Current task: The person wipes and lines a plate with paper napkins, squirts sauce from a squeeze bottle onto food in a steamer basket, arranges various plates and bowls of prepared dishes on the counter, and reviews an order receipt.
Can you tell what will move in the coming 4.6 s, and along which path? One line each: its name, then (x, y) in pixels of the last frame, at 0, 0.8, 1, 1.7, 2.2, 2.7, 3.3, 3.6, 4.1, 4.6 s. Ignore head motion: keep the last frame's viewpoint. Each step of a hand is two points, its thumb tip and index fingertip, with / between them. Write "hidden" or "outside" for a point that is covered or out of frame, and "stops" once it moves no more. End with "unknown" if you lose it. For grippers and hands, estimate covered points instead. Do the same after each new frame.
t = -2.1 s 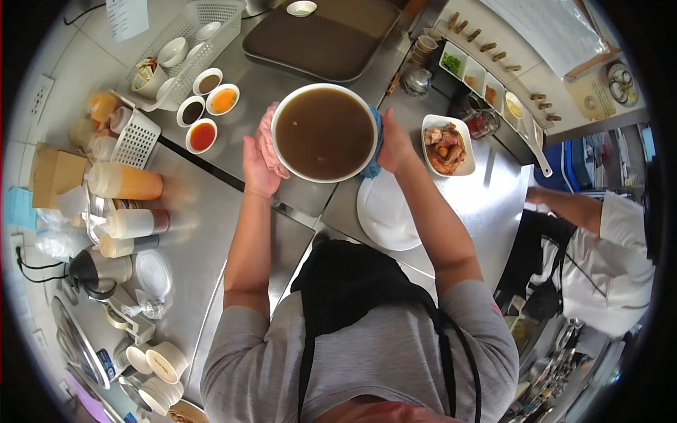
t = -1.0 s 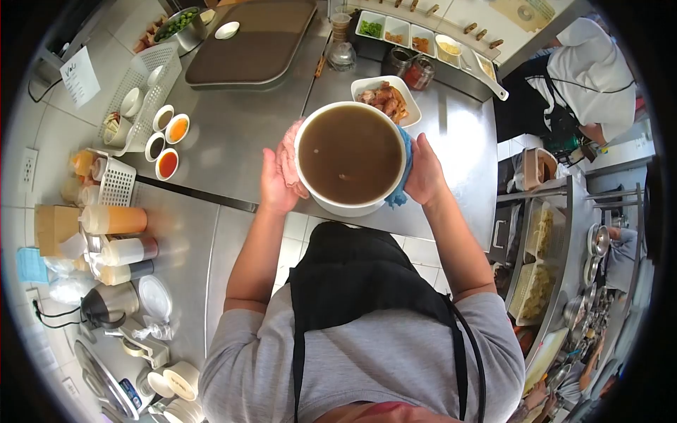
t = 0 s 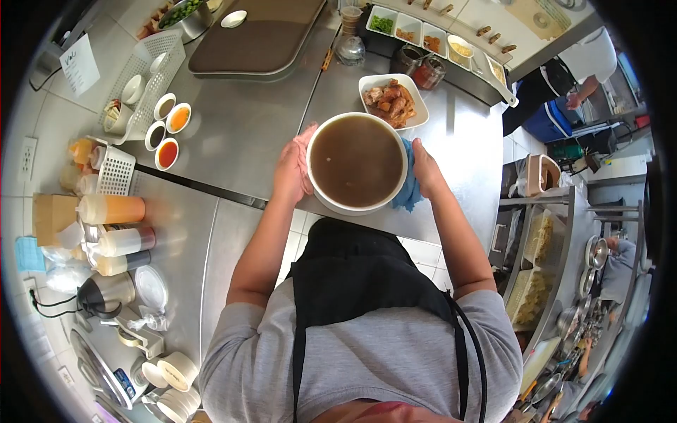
large white bowl of brown soup: (357, 162) (355, 162) (355, 162) (355, 162) (355, 162) (350, 159) (288, 101) (259, 50) (256, 30) (256, 30)
round white plate: (351, 201) (351, 201) (351, 201) (351, 201) (351, 201) (360, 209) (302, 151) (268, 90) (262, 59) (262, 59)
pink cloth: (305, 157) (306, 214) (271, 187) (249, 124) (220, 175) stops
blue cloth: (409, 182) (422, 213) (440, 180) (430, 172) (445, 162) stops
left hand: (295, 140)/(313, 128) (286, 196)/(298, 197) (259, 174)/(271, 171) (268, 129)/(260, 113) (293, 163)/(291, 160) (304, 166)/(306, 157) (237, 104)/(244, 102) (215, 57)/(226, 55) (220, 34)/(225, 34) (221, 34)/(229, 36)
right hand: (415, 140)/(404, 147) (424, 192)/(420, 187) (440, 168)/(438, 156) (436, 174)/(435, 161) (405, 153)/(401, 140) (399, 147)/(388, 134) (337, 85)/(331, 76) (297, 30)/(296, 29) (286, 12)/(286, 11) (311, 26)/(311, 25)

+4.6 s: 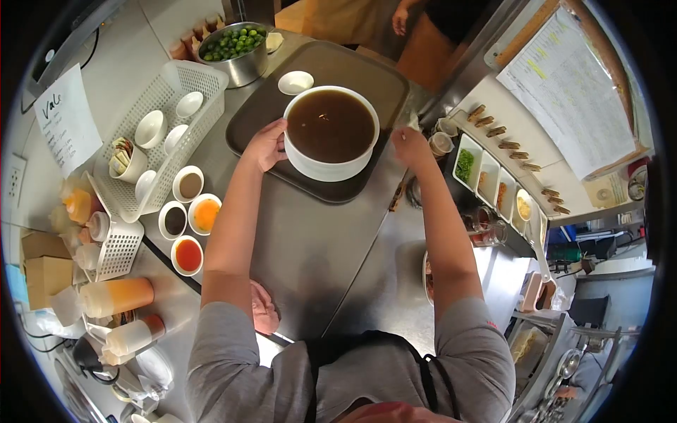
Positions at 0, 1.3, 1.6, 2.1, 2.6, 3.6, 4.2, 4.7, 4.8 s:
white paper order receipt: hidden hidden hidden (31, 313) (66, 303) (97, 318) stops
right hand: (394, 146)/(393, 140) (386, 142)/(386, 146) (383, 176)/(384, 173) (355, 220)/(359, 207) (345, 217)/(353, 205) (329, 285)/(330, 271) (331, 286)/(335, 272) (325, 297)/(328, 283) (304, 331)/(305, 318)

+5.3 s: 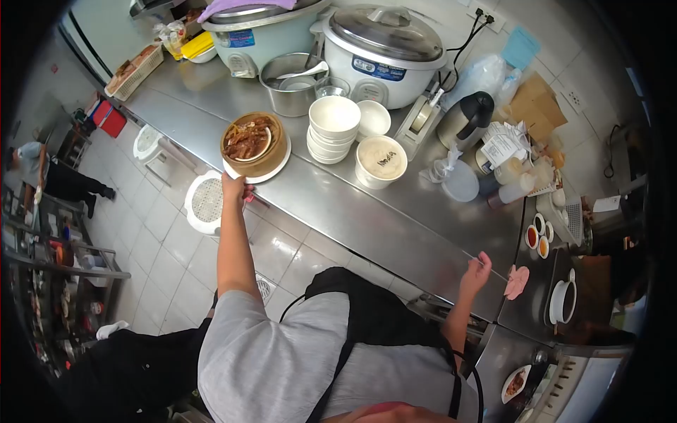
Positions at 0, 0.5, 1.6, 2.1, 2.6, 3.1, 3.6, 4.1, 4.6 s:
bamboo steamer basket of food: (253, 143) (273, 175) (452, 235) stops
round white plate: (267, 173) (292, 208) (456, 271) (465, 267) stops
clear squeeze bottle of reddish sauce: (512, 190) (512, 190) (508, 215) (525, 217) (524, 199) (533, 199) stops
yellowish squeeze bottle of dark sauce: (497, 178) (497, 178) (497, 178) (497, 178) (497, 178) (504, 169) (504, 206) (513, 210) (505, 189)
left hand: (243, 176)/(229, 171) (257, 209)/(245, 194) (427, 263)/(416, 236) (429, 261)/(418, 236) (432, 261)/(420, 235) (431, 259)/(419, 235) (428, 258)/(418, 234) (427, 259)/(419, 235) (411, 252)/(403, 233)
right hand: (475, 260)/(482, 253) (452, 239)/(458, 232) (513, 218)/(515, 199) (517, 216)/(512, 206) (512, 200)/(528, 191) (493, 175)/(521, 173) (507, 211)/(502, 197) (509, 215)/(502, 204) (496, 196)/(509, 181)

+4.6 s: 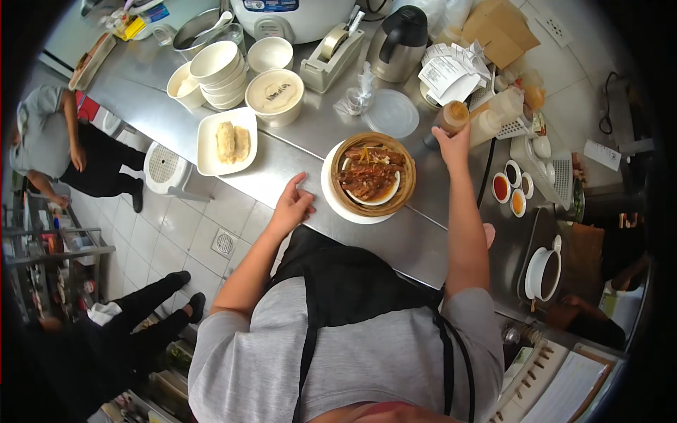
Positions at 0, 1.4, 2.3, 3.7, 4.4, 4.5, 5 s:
pink cloth: (489, 235) (421, 137) (464, 174) (377, 227) (458, 204) (451, 249) (436, 266)
bamboo steamer basket of food: (372, 173) (373, 174) (399, 185) (409, 174) stops
left hand: (310, 195)/(304, 174) (369, 138)/(374, 135) (394, 149)/(401, 142) (382, 150)/(382, 137) (383, 150)/(385, 139) stops
right hand: (433, 128)/(455, 111) (407, 151)/(404, 148) (436, 169)/(434, 163) (401, 218)/(405, 209) (439, 196)/(440, 187) (431, 209)/(434, 200) (418, 218)/(417, 216)

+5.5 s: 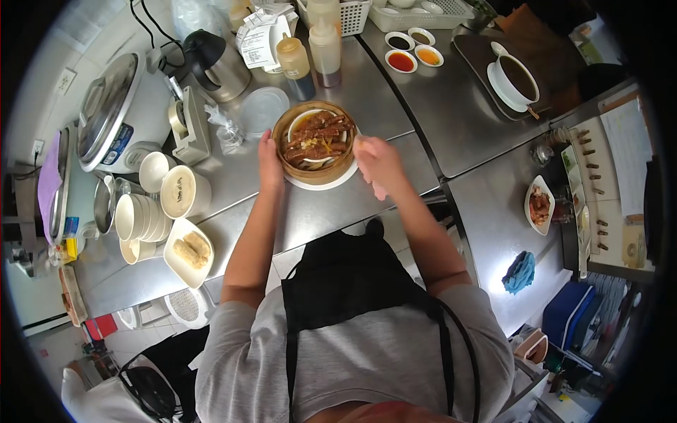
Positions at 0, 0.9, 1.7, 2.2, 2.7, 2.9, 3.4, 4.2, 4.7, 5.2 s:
pink cloth: (369, 167) (363, 191) (331, 220) (413, 174) (441, 167) stops
bamboo steamer basket of food: (315, 141) (319, 143) (326, 148) (336, 147) (343, 145) (356, 144) (374, 131) (425, 117) (462, 110) (465, 107)
round white plate: (323, 185) (323, 185) (305, 184) (337, 191) (361, 171) (363, 172) (385, 150) (427, 151) (454, 147) (456, 142)
wooden clothespin: hidden hidden hidden hidden hidden (612, 193) (576, 165) (497, 125) stops
left hand: (269, 141)/(270, 133) (285, 151)/(283, 138) (278, 152)/(288, 156) (294, 169)/(290, 152) (305, 160)/(301, 147) (316, 155)/(312, 144) (337, 145)/(332, 141) (400, 124)/(390, 121) (445, 114)/(433, 113) (448, 107)/(430, 106)
right hand: (362, 151)/(361, 145) (336, 193)/(333, 184) (329, 198)/(323, 190) (425, 163)/(426, 157) (457, 159)/(463, 151) (535, 157)/(541, 152) (594, 180)/(597, 179) (505, 122)/(501, 124) (501, 129)/(498, 135) (508, 125)/(502, 128)

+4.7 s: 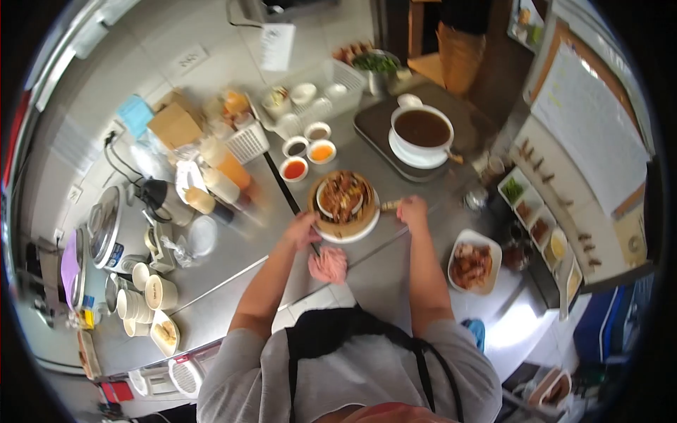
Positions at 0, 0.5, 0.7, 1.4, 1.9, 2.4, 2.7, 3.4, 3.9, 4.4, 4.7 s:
pink cloth: (328, 265) (328, 265) (328, 265) (288, 249) (256, 255) (269, 256) stops
white square dish of rolls: (165, 332) (165, 332) (165, 332) (165, 332) (167, 331) (198, 309) (211, 289) stops
small metal condiment spoon: hidden hidden hidden hidden hidden hidden (524, 245) (536, 270) (530, 248) (535, 265) hidden
left hand: (318, 214)/(317, 212) (322, 205)/(318, 206) (308, 224)/(304, 218) (236, 328)/(243, 328) (169, 351)/(172, 347) (189, 327)/(191, 321) (202, 306)/(209, 304) stops
right hand: (401, 199)/(400, 207) (407, 191)/(405, 197) (387, 217)/(389, 220) (281, 253)/(274, 244) (243, 261)/(238, 246) (483, 253)/(497, 251) (523, 252)/(529, 258) (543, 280)/(546, 277) (534, 258)/(537, 260) (545, 276)/(546, 287) (554, 268)/(556, 275)

